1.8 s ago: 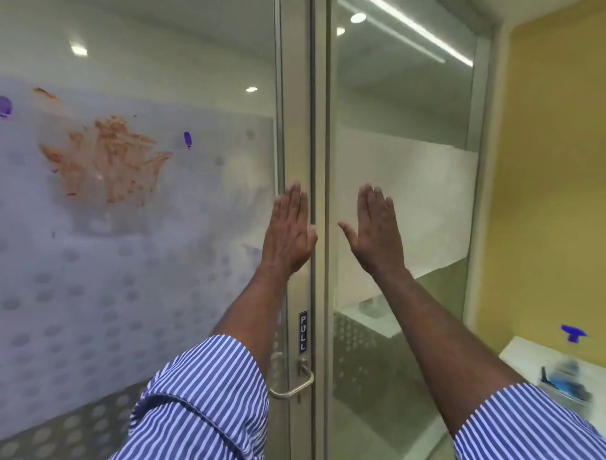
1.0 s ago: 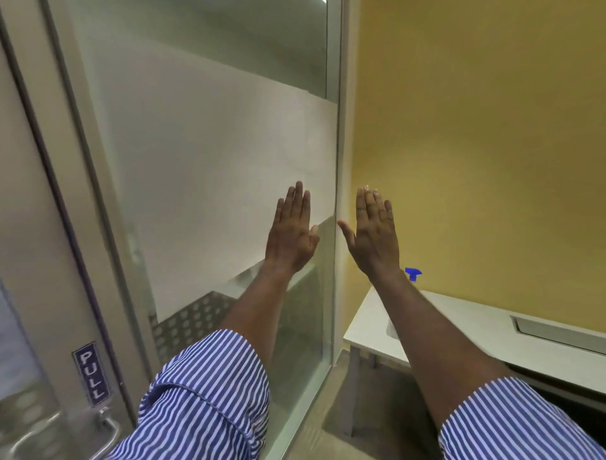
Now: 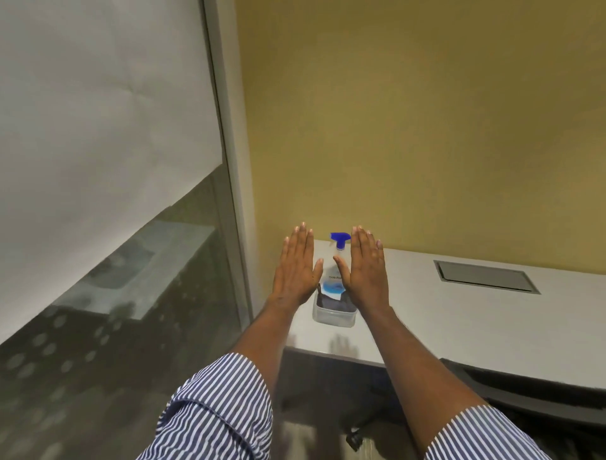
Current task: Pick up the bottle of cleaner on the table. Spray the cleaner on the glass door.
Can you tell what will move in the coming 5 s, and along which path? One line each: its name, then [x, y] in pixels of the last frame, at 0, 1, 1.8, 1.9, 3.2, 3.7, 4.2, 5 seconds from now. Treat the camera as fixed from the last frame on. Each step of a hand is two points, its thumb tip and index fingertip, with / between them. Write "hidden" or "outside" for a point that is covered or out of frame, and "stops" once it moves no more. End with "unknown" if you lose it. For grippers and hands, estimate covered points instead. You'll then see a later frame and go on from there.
clear spray bottle with blue trigger head: [334, 270] [334, 270] [337, 256] [337, 256] [360, 208] [334, 212] [278, 230] hidden
left hand: [319, 257]/[307, 229] [337, 266]/[327, 251] [339, 261]/[335, 250] [339, 261]/[335, 251] [355, 214]/[356, 210] [340, 217]/[319, 210] [297, 244]/[253, 234] unknown
right hand: [338, 254]/[355, 233] [343, 252]/[349, 240] [332, 250]/[333, 247] [332, 249]/[334, 246] [343, 171]/[342, 174] [314, 164]/[314, 166] [244, 172]/[248, 173] unknown

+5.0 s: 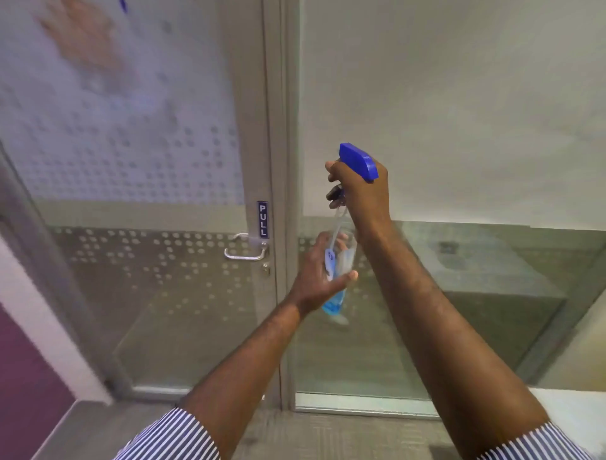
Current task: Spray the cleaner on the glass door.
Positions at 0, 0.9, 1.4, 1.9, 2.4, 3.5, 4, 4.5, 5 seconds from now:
clear spray bottle with blue trigger head: [342, 245] [96, 168] [60, 93] [31, 43] [37, 27] [70, 99] [86, 95] [87, 124] [97, 138]
left hand: [356, 268]/[346, 239] [113, 178]/[105, 155] [74, 100]/[77, 93] [31, 46]/[57, 46] [38, 27]/[45, 14] [69, 99]/[91, 98] [89, 100]/[108, 101] [91, 128]/[108, 126] [109, 150]/[122, 141]
right hand: [331, 167]/[335, 173] [53, 93]/[56, 102] [14, 27]/[24, 27] outside outside [52, 52]/[59, 53] [75, 42]/[79, 41] [74, 79]/[80, 73] [79, 92]/[93, 86]

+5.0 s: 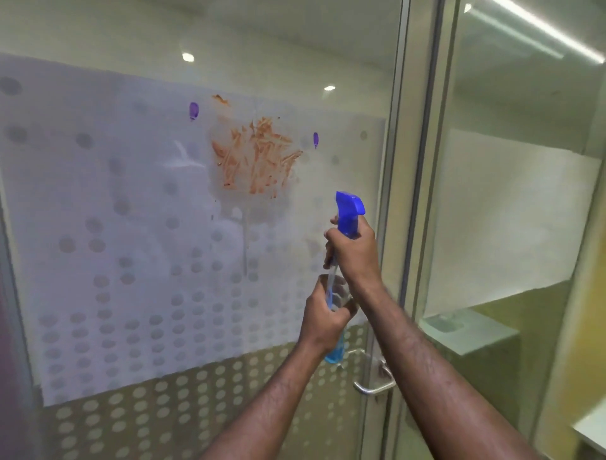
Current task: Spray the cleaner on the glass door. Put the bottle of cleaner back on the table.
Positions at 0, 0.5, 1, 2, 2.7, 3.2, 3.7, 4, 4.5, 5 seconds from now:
clear spray bottle with blue trigger head: [339, 285] [485, 298] outside outside outside outside outside outside outside outside
left hand: [358, 297]/[345, 281] [506, 315]/[492, 293] outside outside outside outside outside outside outside outside
right hand: [330, 234]/[332, 224] [480, 247]/[481, 239] outside outside outside outside outside outside outside outside

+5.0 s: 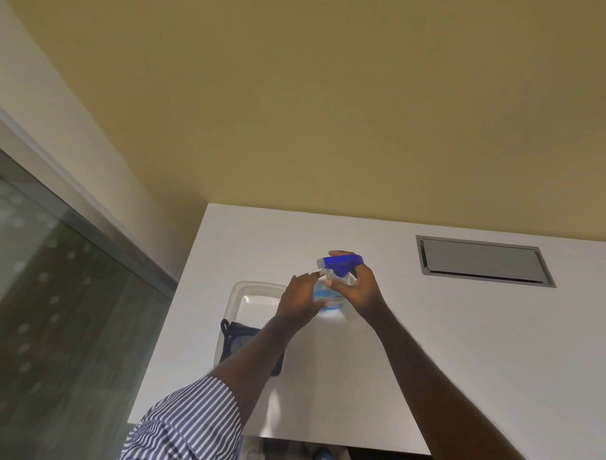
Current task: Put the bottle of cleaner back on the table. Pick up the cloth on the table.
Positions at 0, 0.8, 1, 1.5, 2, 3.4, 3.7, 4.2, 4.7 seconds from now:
dark grey cloth: [246, 344] [246, 344] [246, 344] [246, 344] [246, 344] [244, 335] [243, 336] [238, 334] [170, 411]
left hand: [332, 297]/[324, 278] [255, 340]/[243, 298] [245, 360]/[229, 317] [246, 367]/[227, 325] [246, 366]/[224, 318] [246, 364]/[230, 324] [247, 358]/[225, 308] [239, 341]/[229, 295] [152, 424]/[140, 404]
right hand: [330, 280]/[336, 257] [287, 331]/[289, 325] [260, 357]/[269, 334] [252, 342]/[265, 337] [255, 341]/[262, 336] [252, 321]/[266, 319] [253, 321]/[265, 320] [253, 329]/[256, 321] [199, 392]/[195, 347]

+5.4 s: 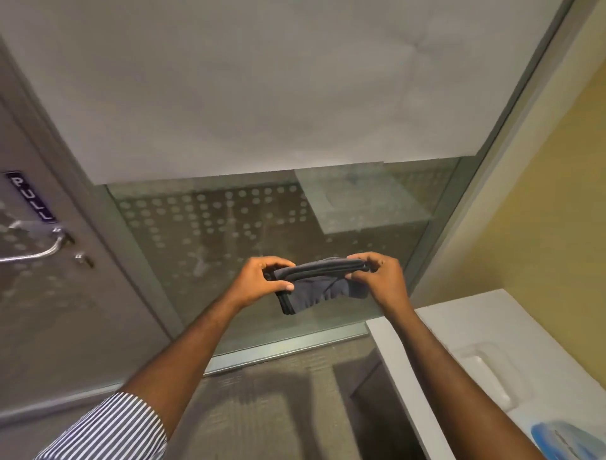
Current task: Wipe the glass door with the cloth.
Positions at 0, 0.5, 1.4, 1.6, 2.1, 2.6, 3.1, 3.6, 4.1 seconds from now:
dark grey cloth: [321, 284] [133, 314] outside outside outside outside outside outside outside
left hand: [293, 289]/[295, 270] [94, 312]/[87, 300] outside outside outside outside outside outside outside
right hand: [349, 278]/[348, 264] [174, 298]/[171, 283] outside outside outside outside outside outside outside

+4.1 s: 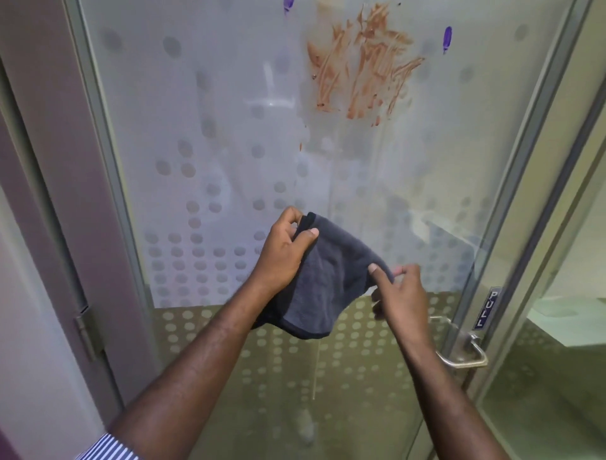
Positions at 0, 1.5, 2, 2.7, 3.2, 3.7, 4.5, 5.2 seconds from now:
dark grey cloth: [324, 278] [337, 430] [332, 372] [323, 281] [328, 258] [405, 243] [398, 177] [411, 137]
left hand: [315, 228]/[304, 233] [268, 315]/[264, 281] [263, 315]/[261, 281] [260, 280]/[250, 246] [251, 206]/[230, 166] [249, 189]/[230, 148] [226, 114]/[194, 60] [247, 61]/outside
right hand: [374, 263]/[387, 275] [376, 433]/[350, 412] unknown

